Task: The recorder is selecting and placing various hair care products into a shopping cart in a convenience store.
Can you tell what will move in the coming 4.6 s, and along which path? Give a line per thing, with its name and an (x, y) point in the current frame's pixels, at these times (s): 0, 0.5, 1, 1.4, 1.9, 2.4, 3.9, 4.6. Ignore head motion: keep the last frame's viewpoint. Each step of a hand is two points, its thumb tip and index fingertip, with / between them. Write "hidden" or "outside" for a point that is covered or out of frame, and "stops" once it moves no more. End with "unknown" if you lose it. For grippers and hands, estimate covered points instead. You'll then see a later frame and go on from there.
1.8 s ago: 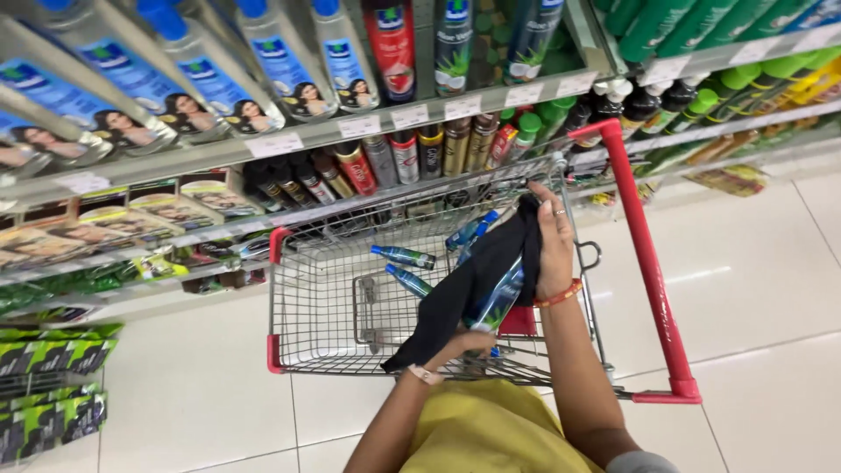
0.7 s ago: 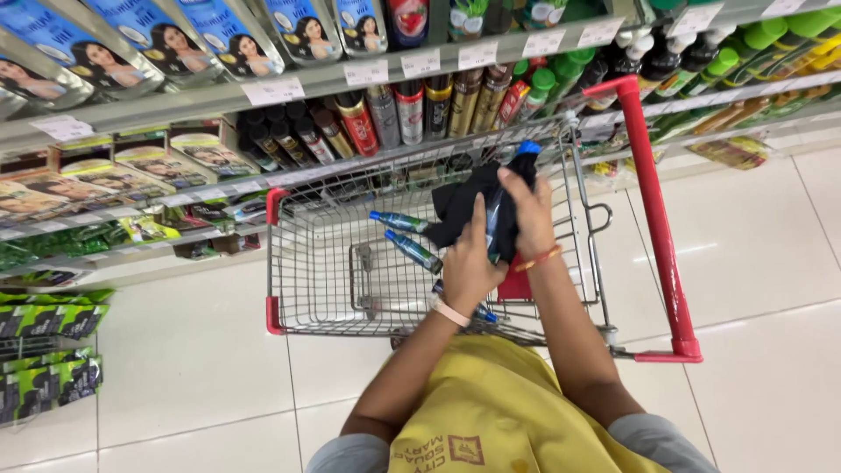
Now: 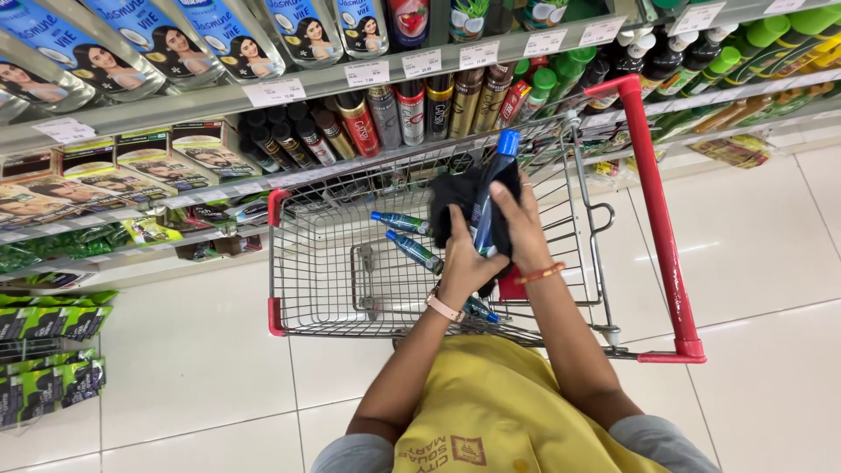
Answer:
black cloth: (463, 208) (516, 221) (457, 256) (450, 261) (476, 281) stops
blue aloe vera hair oil bottle: (493, 197) (489, 217) (502, 247) (505, 246) (505, 204) (527, 123) outside outside
blue aloe vera hair oil bottle: (544, 12) (544, 12) (544, 12) (544, 12) (544, 12) (544, 12) outside outside
left hand: (501, 260)/(457, 206) (479, 277)/(497, 248) (476, 314)/(510, 279) (481, 314)/(514, 271) (489, 244)/(510, 203) (520, 164)/(518, 135) (599, 22)/outside outside
right hand: (514, 174)/(496, 174) (533, 170)/(517, 190) (535, 239)/(532, 206) (519, 252)/(523, 208) (505, 226)/(521, 175) (511, 192)/(534, 130) (559, 47)/outside (563, 22)/outside

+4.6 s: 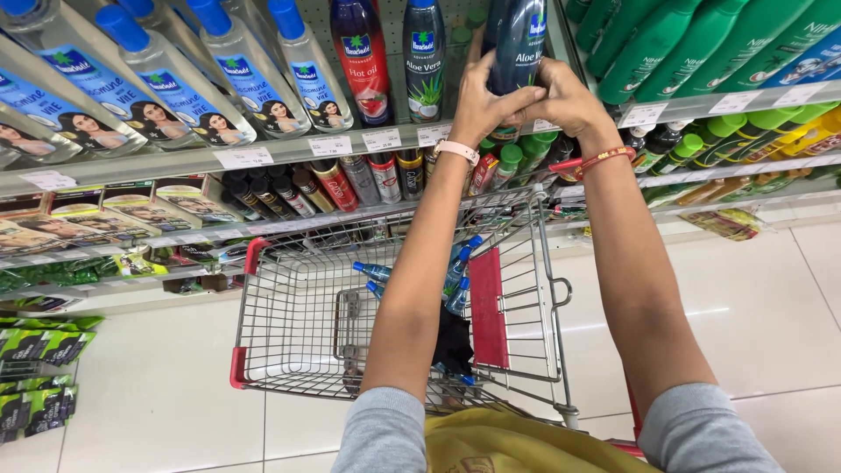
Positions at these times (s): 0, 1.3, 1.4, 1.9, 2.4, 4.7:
blue aloe vera hair oil bottle: (519, 42) (550, 42) (560, 33) (511, 26) (516, 20) hidden
blue aloe vera hair oil bottle: (494, 26) outside outside outside outside hidden
left hand: (540, 94)/(522, 50) (505, 39)/(511, 50) (504, 40)/(501, 45) (497, 41)/(471, 19) (507, 35)/(474, 14) (488, 155)/(479, 150)
right hand: (515, 120)/(507, 74) (516, 107)/(522, 59) (517, 93)/(532, 43) (490, 88)/(509, 54) (496, 96)/(514, 33) (493, 145)/(519, 137)

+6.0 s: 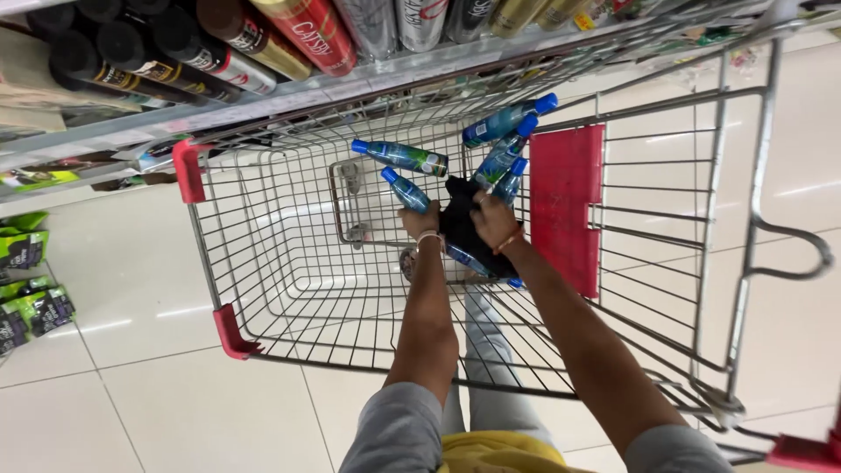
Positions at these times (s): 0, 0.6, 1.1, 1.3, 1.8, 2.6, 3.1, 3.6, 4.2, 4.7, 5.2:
black cloth: (467, 226) (527, 249) (590, 359) (649, 425) outside outside (635, 325) (578, 333) stops
blue aloe vera hair oil bottle: (409, 193) (513, 280) (582, 254) (586, 225) outside (679, 403) (698, 412) (816, 336) hidden hidden hidden
left hand: (439, 199)/(412, 206) (535, 253)/(521, 227) (550, 224)/(544, 193) (572, 211)/(557, 185) (531, 430)/(651, 433) (605, 351)/(625, 255) (665, 380)/(678, 286) (749, 281)/(686, 210) outside outside outside
right hand: (472, 212)/(472, 200) (538, 174)/(538, 160) (574, 240)/(615, 180) (612, 299)/(625, 240) (610, 445)/(753, 462) (674, 463)/(741, 409) (640, 264)/(640, 235) (628, 308)/(658, 238) outside outside outside

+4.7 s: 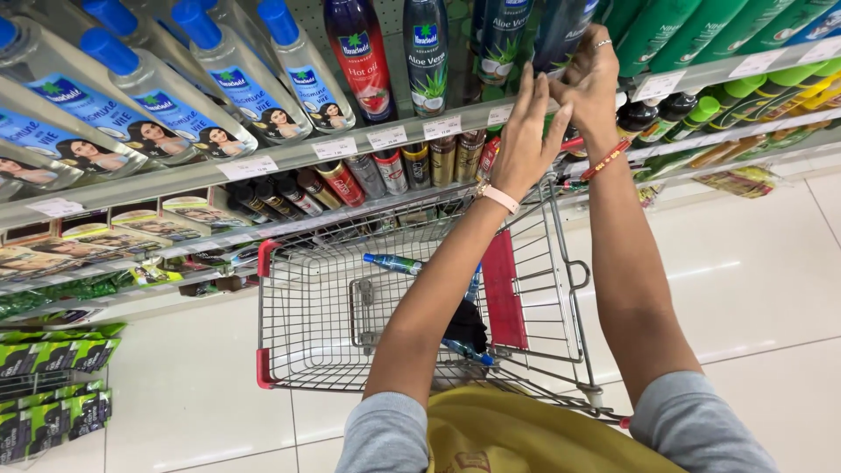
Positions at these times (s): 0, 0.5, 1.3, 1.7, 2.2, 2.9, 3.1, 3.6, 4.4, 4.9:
black cloth: (465, 325) (465, 325) (465, 325) (465, 325) (465, 325) (465, 325) (399, 262) (415, 276) (389, 309) (426, 289)
blue aloe vera hair oil bottle: (562, 29) (559, 24) outside outside hidden hidden hidden hidden hidden hidden
blue aloe vera hair oil bottle: (451, 264) (451, 264) (451, 264) (451, 264) (451, 264) (451, 264) (446, 261) (435, 253) (457, 320) (470, 324)
left hand: (567, 109)/(542, 74) (575, 91)/(549, 57) (595, 35)/(547, 12) (595, 39)/(553, 11) (520, 179)/(521, 157) (434, 298)/(429, 286) (444, 285)/(435, 266) (445, 273)/(437, 262) (458, 354)/(475, 325) (483, 361)/(472, 319)
right hand: (540, 79)/(568, 29) (548, 51)/(580, 24) (556, 5)/outside (562, 4)/outside (530, 160)/(532, 150) (437, 326)/(441, 313) (437, 328)/(440, 314) (449, 311)/(452, 305) (466, 285)/(462, 258) (499, 287)/(481, 285)

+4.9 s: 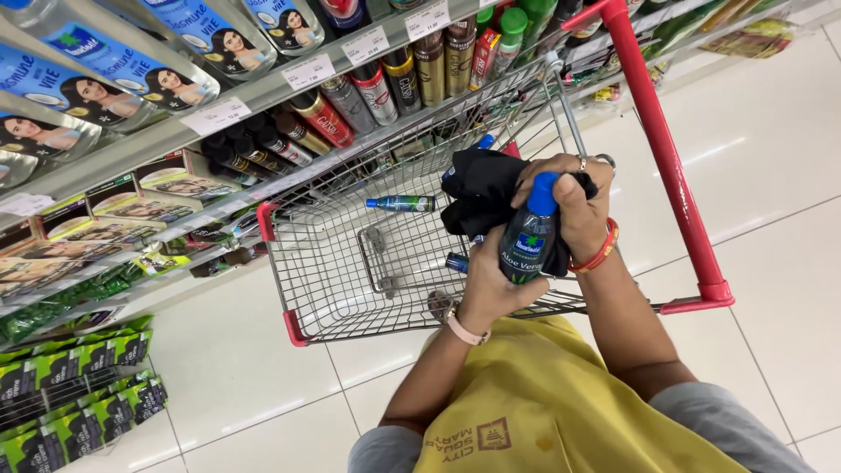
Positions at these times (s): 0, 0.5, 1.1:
black cloth: (484, 191) (489, 186) (518, 227)
blue aloe vera hair oil bottle: (530, 233) (525, 225) (472, 169)
left hand: (543, 275)/(521, 232) (540, 262)/(508, 224) (502, 181)/(481, 174)
right hand: (563, 179)/(532, 186) (571, 171)/(546, 187) (524, 180)/(492, 184)

